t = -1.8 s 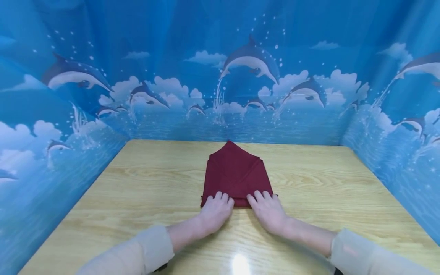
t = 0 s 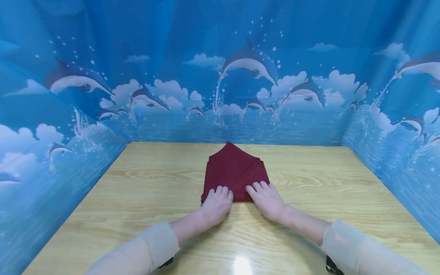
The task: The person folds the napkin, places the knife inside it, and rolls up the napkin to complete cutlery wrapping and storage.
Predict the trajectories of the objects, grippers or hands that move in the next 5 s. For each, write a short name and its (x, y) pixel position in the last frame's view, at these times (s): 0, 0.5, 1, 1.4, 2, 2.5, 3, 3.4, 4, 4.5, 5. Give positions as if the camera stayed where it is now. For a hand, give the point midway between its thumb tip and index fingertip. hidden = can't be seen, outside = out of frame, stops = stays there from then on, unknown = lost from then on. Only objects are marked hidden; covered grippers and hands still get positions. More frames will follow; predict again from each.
left hand: (227, 198) (230, 195) (230, 194) (228, 193) (229, 192) (229, 193) (230, 190) (231, 189) (230, 190) (230, 187) (231, 184)
right hand: (251, 193) (249, 196) (250, 194) (250, 192) (250, 190) (249, 192) (249, 190) (249, 190) (249, 186) stops

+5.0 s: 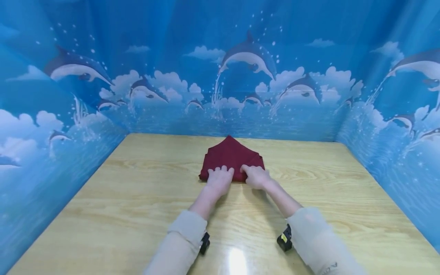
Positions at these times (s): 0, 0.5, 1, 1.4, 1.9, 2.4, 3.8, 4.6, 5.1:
right hand: (244, 176) (244, 175) (242, 176) (241, 174) (242, 173) (242, 173) (238, 170) stops

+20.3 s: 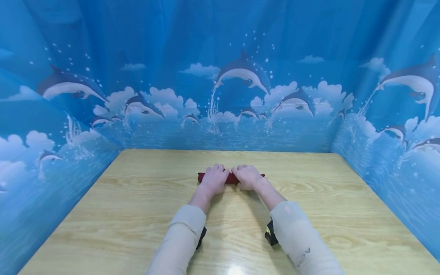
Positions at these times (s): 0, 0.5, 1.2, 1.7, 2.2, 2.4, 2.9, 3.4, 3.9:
left hand: (225, 180) (224, 180) (219, 179) (217, 179) (218, 177) (216, 177) (214, 179) (215, 181) unknown

